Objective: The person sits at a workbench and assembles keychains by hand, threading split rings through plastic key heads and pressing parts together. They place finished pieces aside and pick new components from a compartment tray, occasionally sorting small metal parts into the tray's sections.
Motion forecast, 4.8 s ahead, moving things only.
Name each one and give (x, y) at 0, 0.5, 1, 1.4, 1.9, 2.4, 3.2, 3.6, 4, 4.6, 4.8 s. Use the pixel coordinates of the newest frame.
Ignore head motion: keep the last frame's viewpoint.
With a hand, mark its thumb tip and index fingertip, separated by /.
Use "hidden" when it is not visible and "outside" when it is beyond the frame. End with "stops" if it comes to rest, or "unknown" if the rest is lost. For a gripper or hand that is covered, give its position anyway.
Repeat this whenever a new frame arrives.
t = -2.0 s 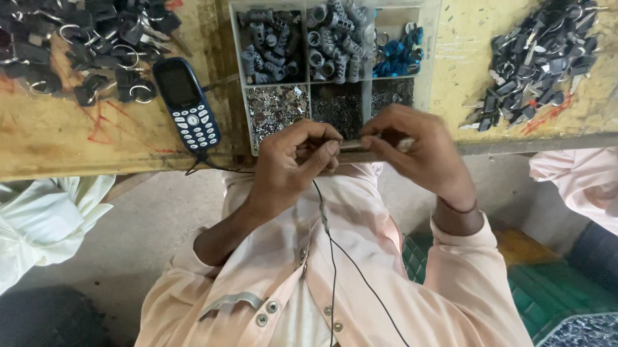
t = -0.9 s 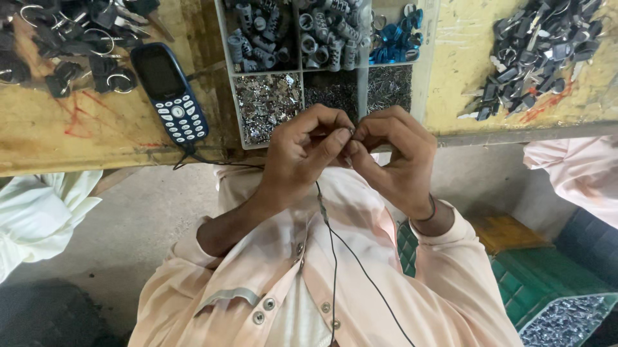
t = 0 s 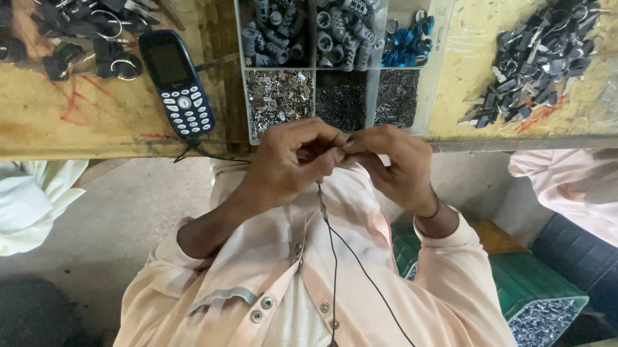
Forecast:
grey lock cylinder: hidden (353, 70) (320, 100) (332, 115) (346, 132) (329, 139) (346, 129) (355, 144) (356, 150) (349, 159) (341, 135)
blue lock cap: hidden hidden hidden hidden hidden hidden (403, 87) (365, 143) (360, 149) (351, 162) (345, 137)
left hand: (339, 152)/(338, 145) (325, 143)/(330, 139) (299, 109)/(306, 106) (313, 129)/(318, 122) (329, 146)/(334, 143) (330, 144)/(322, 141) (343, 146)/(348, 137) (346, 160)/(346, 151) (346, 162)/(338, 161) (351, 162)/(362, 146) (344, 138)/(356, 124)
right hand: (349, 150)/(353, 141) (358, 85)/(373, 75) (363, 110)/(353, 97) (334, 119)/(338, 103) (348, 141)/(349, 122) (357, 150)/(340, 134) (403, 85)/(398, 74) (378, 152)/(371, 134) (373, 152)/(368, 142) (432, 95)/(431, 90) (501, 54)/(511, 54)

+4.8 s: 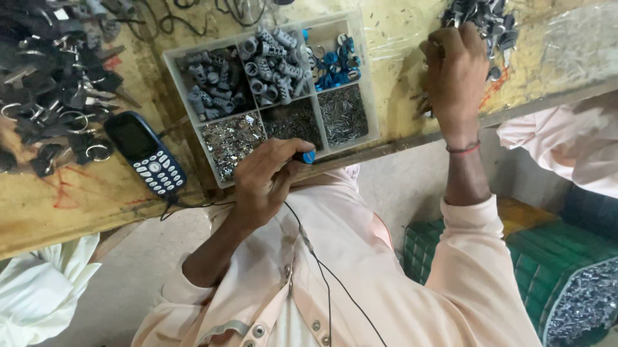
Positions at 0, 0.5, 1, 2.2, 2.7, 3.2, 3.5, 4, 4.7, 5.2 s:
grey lock cylinder: (299, 156) (318, 158) hidden (389, 64) stops
blue lock cap: (309, 156) (325, 157) hidden (390, 74) stops
pair of black-headed keys on a ring: hidden (355, 149) (338, 167) (396, 89) stops
left hand: (301, 159)/(305, 144) (318, 162)/(319, 140) (335, 171)/(329, 148) (225, 157)/(220, 144) (271, 154)/(269, 144) (281, 150)/(279, 139) (287, 172)/(285, 154) (266, 183)/(266, 178) (269, 161)/(279, 157) (268, 174)/(271, 166)
right hand: (430, 45)/(438, 43) (356, 142)/(357, 126) (347, 159)/(332, 128) (281, 141)/(285, 133) (303, 125)/(304, 131) (297, 137)/(299, 136) (311, 158)/(312, 157) (320, 139)/(323, 128) (281, 163)/(285, 155) (291, 168)/(289, 160)

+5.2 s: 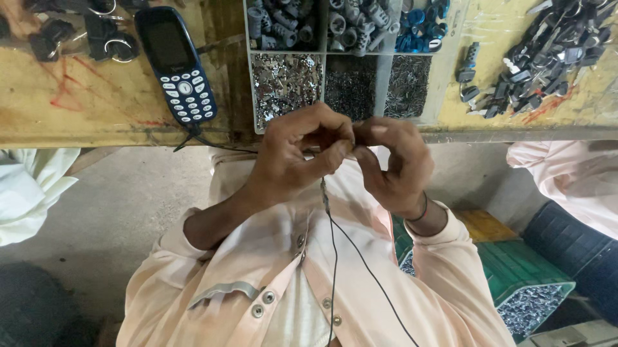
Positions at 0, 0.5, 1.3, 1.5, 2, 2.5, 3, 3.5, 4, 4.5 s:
grey lock cylinder: (471, 54) (471, 54) (471, 54) (471, 54) (471, 54) (471, 54) (471, 54) (471, 54) (471, 54) (492, 115)
grey lock cylinder: hidden (390, 21) (361, 129) (359, 127) (372, 124) (358, 123) (355, 115) (358, 137) (366, 135) (375, 133)
blue lock cap: hidden hidden hidden hidden hidden hidden (426, 57) (364, 135) (374, 135) (385, 135)
pair of black-headed keys on a ring: (467, 84) (467, 84) (467, 84) (467, 84) (467, 84) (467, 84) (467, 84) (467, 84) (467, 84) (511, 89)
left hand: (342, 144)/(345, 135) (342, 146)/(344, 142) (353, 135)/(342, 134) (352, 132)/(340, 133) (375, 137)/(373, 116) (351, 128)/(354, 119) (353, 131)/(357, 120) (360, 153)/(354, 140) (376, 171)/(388, 150) (373, 140)/(389, 119)
right hand: (355, 141)/(362, 133) (388, 23)/(404, 2) (376, 130)/(367, 114) (371, 131)/(363, 111) (367, 125)/(377, 97) (427, 20)/(435, 4) (427, 59)/(430, 36) (366, 137)/(376, 117) (378, 164)/(388, 126) (504, 97)/(517, 88)

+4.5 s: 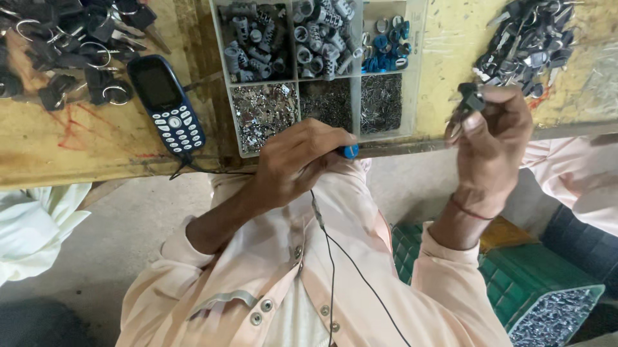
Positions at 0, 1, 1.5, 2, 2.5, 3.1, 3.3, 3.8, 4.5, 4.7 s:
grey lock cylinder: (456, 123) (325, 155) (378, 210) hidden hidden hidden hidden hidden hidden hidden
grey lock cylinder: (341, 150) (320, 182) (351, 205) hidden hidden hidden hidden hidden hidden hidden
blue lock cap: (351, 151) (328, 182) (356, 200) hidden hidden hidden hidden hidden hidden hidden
pair of black-headed keys on a ring: (470, 98) (341, 167) (371, 191) hidden hidden hidden hidden hidden hidden hidden
left hand: (342, 156)/(349, 136) (325, 190)/(318, 176) (306, 188)/(302, 194) (274, 147)/(269, 142) (285, 143)/(282, 128) (324, 147)/(331, 133) (325, 143)/(329, 128) (317, 129)/(316, 122) stops
right hand: (463, 107)/(476, 97) (357, 170)/(359, 171) (354, 213)/(337, 164) (323, 134)/(332, 124) (334, 123)/(332, 114) (340, 138)/(333, 138) (342, 137)/(336, 133) (343, 116)/(339, 106) (381, 109)/(390, 100) (382, 106)/(385, 97)

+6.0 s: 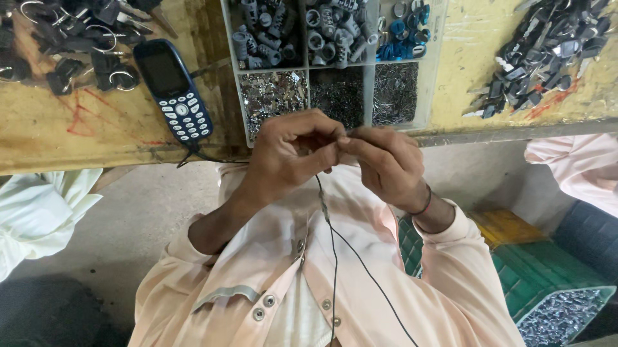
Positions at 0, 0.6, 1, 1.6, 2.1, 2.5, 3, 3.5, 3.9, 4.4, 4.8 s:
grey lock cylinder: hidden (362, 64) (344, 133) (332, 128) (333, 145) (346, 136) (337, 131) (328, 126) (336, 128) (339, 141) hidden
blue lock cap: hidden hidden hidden hidden hidden (357, 136) (340, 145) (335, 128) (345, 128) (346, 141) hidden
pair of black-headed keys on a ring: hidden hidden hidden hidden hidden hidden hidden hidden (497, 73) (371, 142) (364, 139)
left hand: (341, 148)/(342, 141) (318, 148)/(322, 142) (322, 144)/(323, 140) (331, 142)/(325, 129) (327, 148)/(328, 140) (338, 152)/(335, 143) (337, 152)/(346, 133) (332, 132)/(341, 115) (338, 133)/(346, 116) (333, 147)/(346, 128) (344, 152)/(353, 133)
right hand: (355, 143)/(349, 143) (349, 78)/(359, 62) (342, 136)/(335, 118) (350, 142)/(337, 118) (411, 7)/(419, 10) (366, 136)/(357, 127) (342, 147)/(350, 122) unknown

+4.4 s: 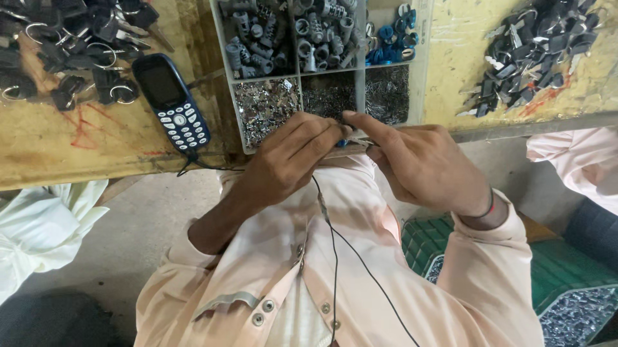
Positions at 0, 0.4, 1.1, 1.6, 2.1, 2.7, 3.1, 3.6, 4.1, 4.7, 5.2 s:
grey lock cylinder: (335, 144) hidden hidden (440, 49) (438, 43) stops
blue lock cap: (342, 144) hidden hidden (445, 61) (445, 52) stops
pair of black-headed keys on a ring: (367, 144) (359, 141) (353, 151) (456, 79) (450, 71) stops
left hand: (329, 150)/(341, 130) (340, 155)/(348, 135) (346, 160)/(349, 135) (274, 132)/(266, 126) (277, 140)/(270, 132) (324, 131)/(324, 117) (313, 147)/(329, 121) (319, 144)/(328, 119) (322, 139)/(324, 136) (327, 140)/(327, 133) (333, 150)/(336, 143)
right hand: (372, 153)/(359, 113) (365, 154)/(353, 97) (361, 155)/(358, 114) (431, 84)/(433, 64) (330, 121)/(331, 114) (342, 125)/(342, 117) (345, 133)/(347, 125) (344, 136)/(348, 128) (361, 119)/(365, 111) (386, 104)/(393, 100) (352, 155)/(353, 149)

